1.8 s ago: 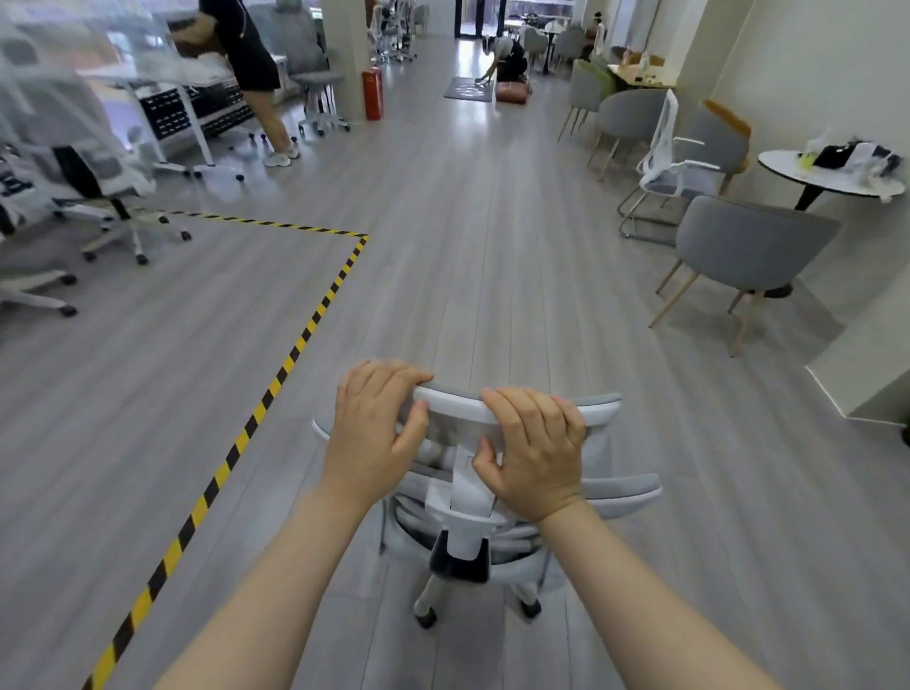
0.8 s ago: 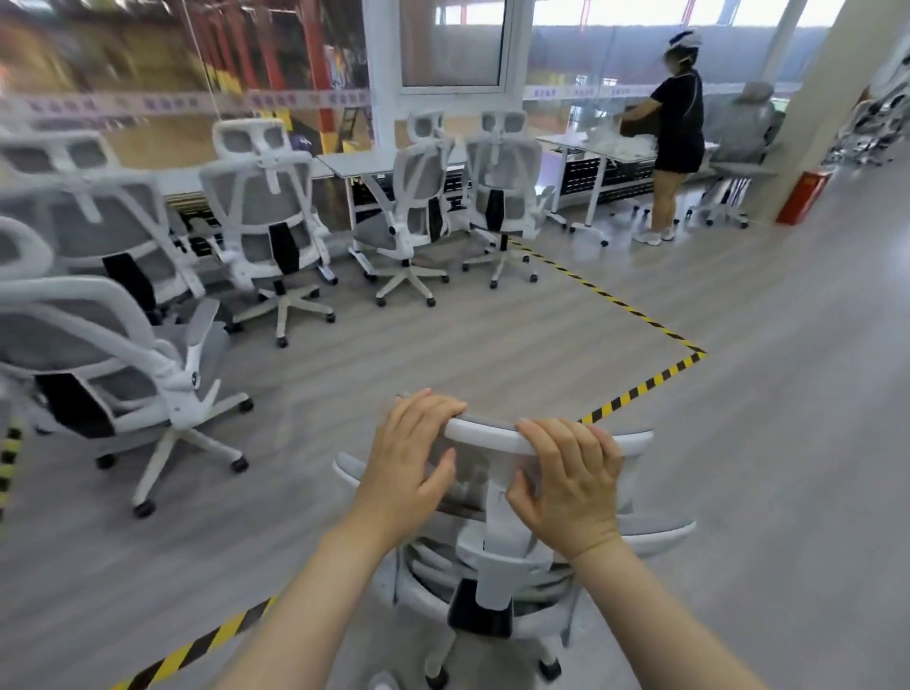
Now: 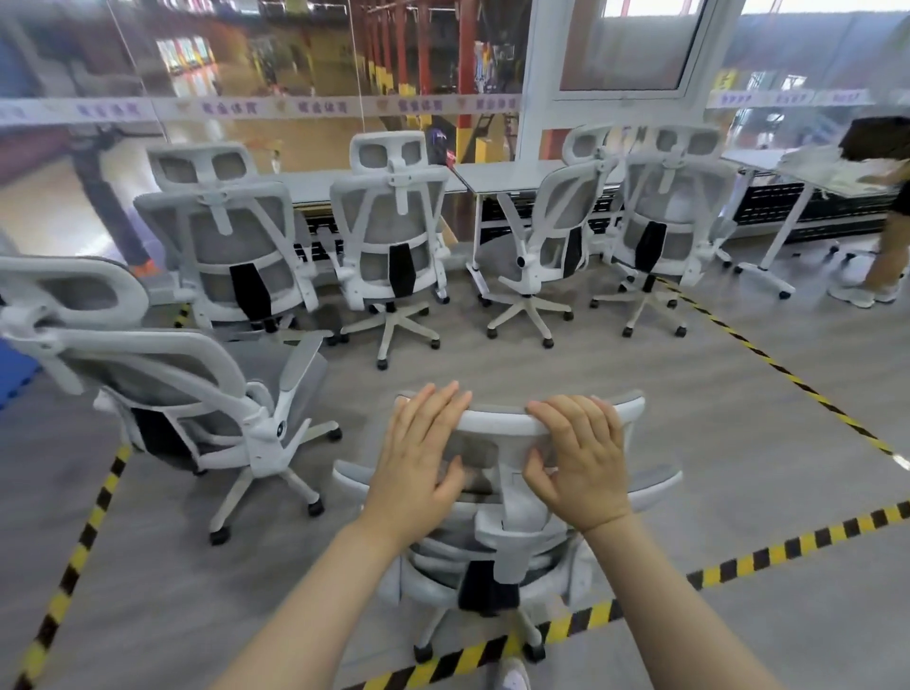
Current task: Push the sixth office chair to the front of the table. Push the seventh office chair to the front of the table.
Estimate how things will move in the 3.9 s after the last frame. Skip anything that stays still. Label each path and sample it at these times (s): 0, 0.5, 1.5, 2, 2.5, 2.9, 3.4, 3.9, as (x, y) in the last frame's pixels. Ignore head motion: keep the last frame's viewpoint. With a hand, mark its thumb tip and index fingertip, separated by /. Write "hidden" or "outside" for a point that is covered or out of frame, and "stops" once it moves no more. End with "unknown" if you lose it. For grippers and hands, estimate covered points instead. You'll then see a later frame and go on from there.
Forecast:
white office chair with grey mesh: (495, 526) (477, 351) (432, 253) (430, 245) (430, 245) hidden hidden hidden
left hand: (453, 460)/(465, 392) (436, 320)/(433, 278) (396, 247)/(392, 220) (331, 326)/(319, 314) (124, 624)/(79, 625) outside unknown
right hand: (536, 444)/(534, 397) (487, 310)/(481, 278) (438, 221)/(430, 208) (358, 283)/(341, 276) (164, 484)/(127, 487) outside unknown

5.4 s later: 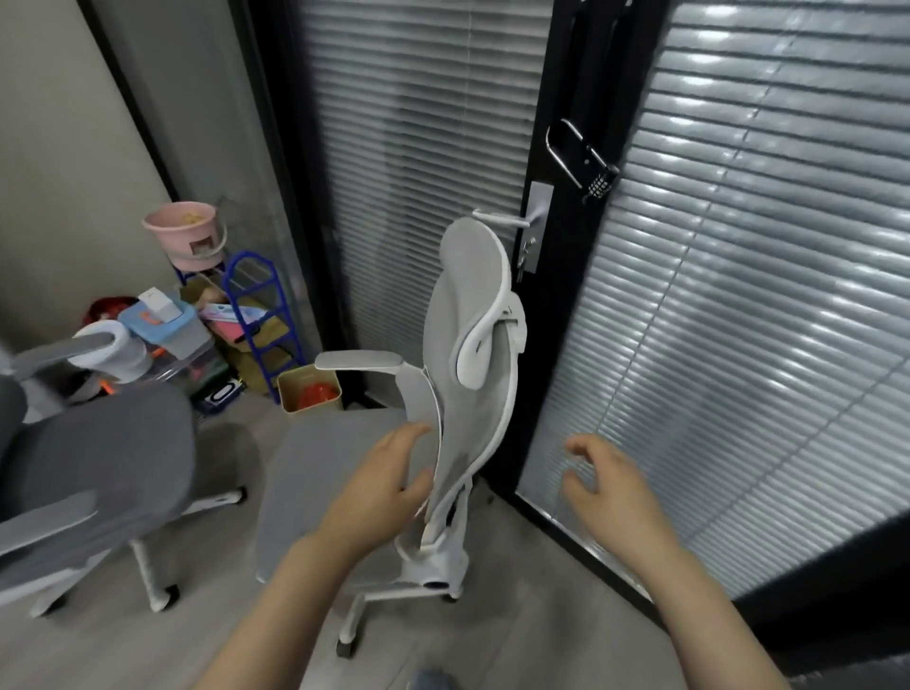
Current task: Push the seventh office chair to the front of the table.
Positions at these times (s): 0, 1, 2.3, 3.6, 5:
white office chair with grey mesh: (427, 455) (426, 472) outside hidden hidden
left hand: (434, 465)/(436, 419) (481, 345)/(469, 307) outside unknown
right hand: (562, 469)/(558, 442) (469, 247)/(460, 224) (68, 634)/(93, 684) unknown

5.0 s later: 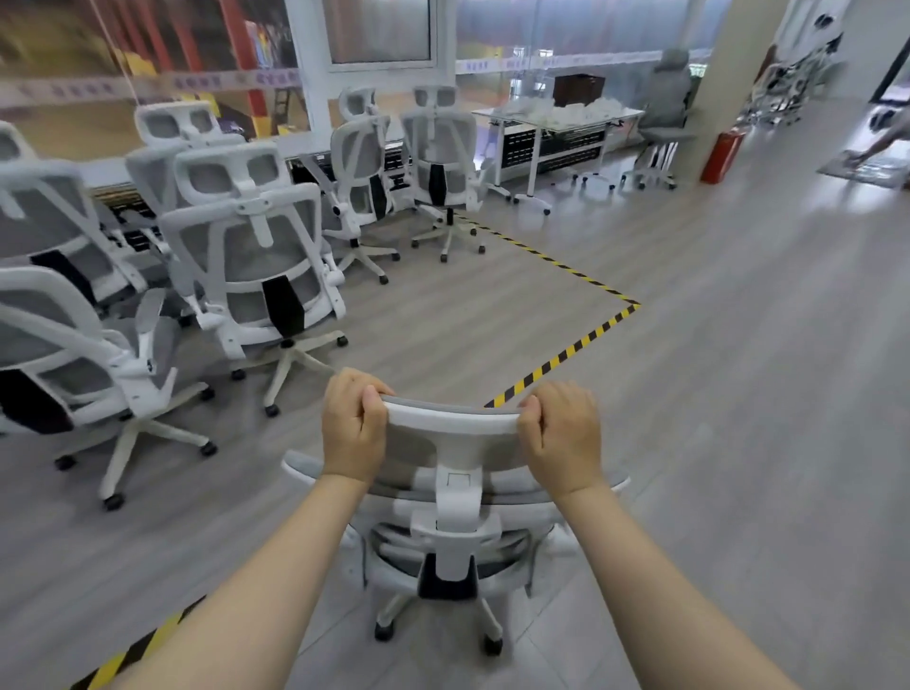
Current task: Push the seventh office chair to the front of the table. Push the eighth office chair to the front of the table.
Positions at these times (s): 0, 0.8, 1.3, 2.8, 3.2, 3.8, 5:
white office chair with grey mesh: (455, 519) (474, 272) (488, 207) (443, 129) (446, 122) (433, 134) hidden
left hand: (366, 383)/(386, 398) (424, 208)/(435, 222) (440, 168)/(447, 179) (412, 113)/(414, 122) (409, 128)/(404, 121) (429, 182)/(419, 183) (661, 354)/(656, 357)
right hand: (538, 397)/(537, 417) (516, 211)/(516, 226) (512, 165)/(510, 175) (451, 108)/(449, 115) (428, 110)/(432, 114) (417, 156)/(409, 158) (519, 360)/(520, 374)

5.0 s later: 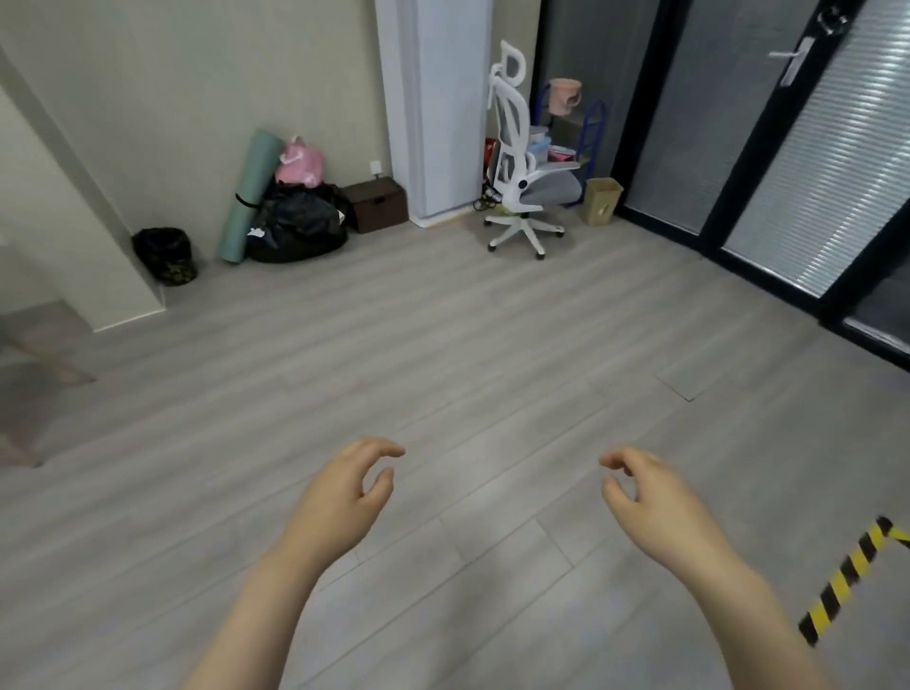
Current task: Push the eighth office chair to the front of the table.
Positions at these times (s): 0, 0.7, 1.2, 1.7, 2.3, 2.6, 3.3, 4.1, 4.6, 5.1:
white office chair with grey mesh: (523, 164) (523, 164) (523, 164) (523, 164) (523, 164) (523, 164) (517, 167) (518, 180) (521, 203) (518, 230)
left hand: (390, 469)/(407, 455) (407, 241)/(415, 238) (451, 165)/(454, 170) (455, 134)/(456, 142) (466, 100)/(466, 107) (479, 82)/(480, 89) (509, 36)/(510, 44) (515, 44)/(515, 53) (517, 58)/(517, 67) (517, 73)/(517, 82)
right hand: (605, 474)/(600, 460) (504, 231)/(502, 228) (526, 174)/(526, 173) (520, 131)/(520, 133) (525, 92)/(526, 95) (530, 74)/(530, 75) (519, 44)/(517, 46) (528, 60)/(524, 65) (530, 76)/(524, 82) (514, 96)/(511, 100)

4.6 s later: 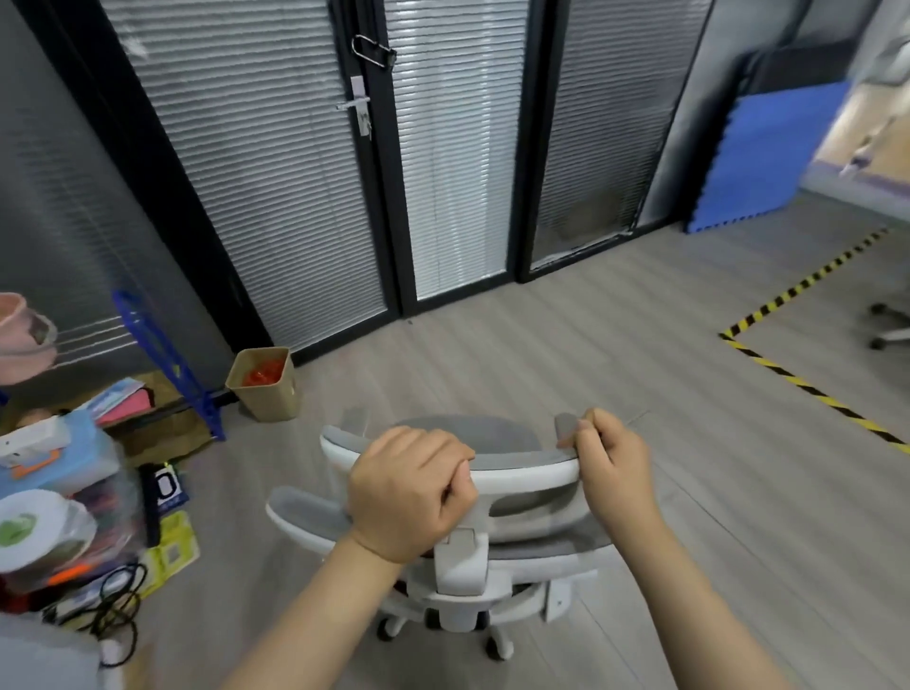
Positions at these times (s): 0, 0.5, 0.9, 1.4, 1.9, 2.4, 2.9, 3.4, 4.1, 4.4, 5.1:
white office chair with grey mesh: (462, 548) (632, 576) (757, 589) outside outside outside outside outside outside outside hidden
left hand: (457, 447)/(465, 458) (802, 484)/(786, 494) outside outside outside outside outside unknown
right hand: (581, 428)/(594, 457) outside outside outside outside outside unknown

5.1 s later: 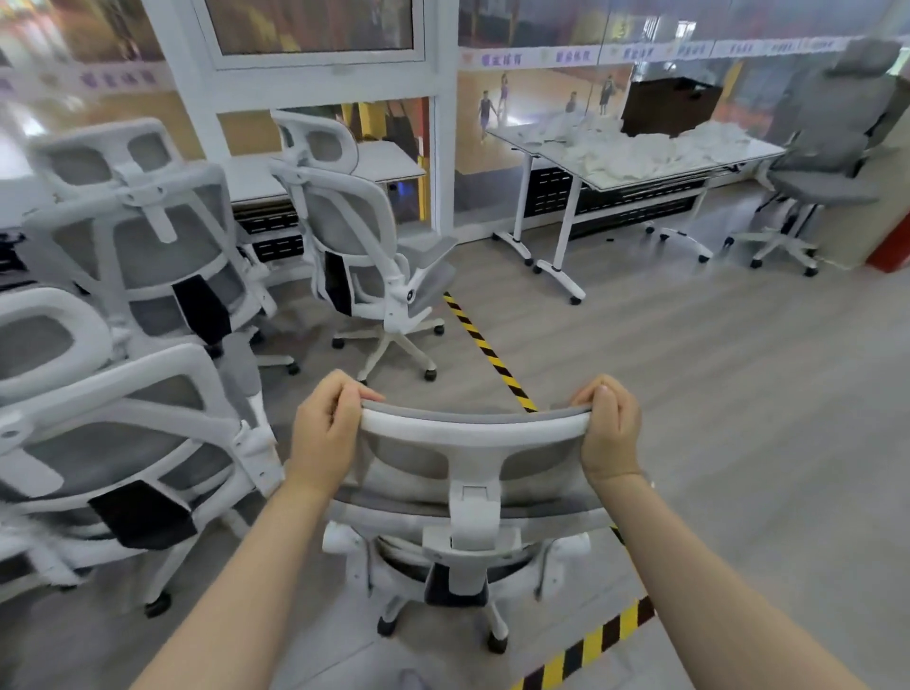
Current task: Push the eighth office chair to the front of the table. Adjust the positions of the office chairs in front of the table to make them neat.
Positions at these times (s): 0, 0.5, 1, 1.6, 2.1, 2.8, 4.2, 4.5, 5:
white office chair with grey mesh: (466, 524) (475, 339) (484, 277) (496, 247) (483, 239) (480, 243) (359, 427) stops
left hand: (351, 386)/(374, 406) (402, 279)/(423, 284) (409, 242)/(428, 239) (406, 219)/(423, 215) (397, 208)/(414, 205) (397, 205)/(414, 212) (602, 215)/(600, 221) (577, 196)/(576, 200) (533, 165)/(533, 168)
right hand: (595, 391)/(580, 413) (571, 264)/(558, 275) (545, 216)/(535, 224) (527, 192)/(523, 205) (514, 182)/(508, 196) (519, 188)/(511, 198) (661, 227)/(654, 225) (629, 200)/(622, 200) (575, 163)/(568, 163)

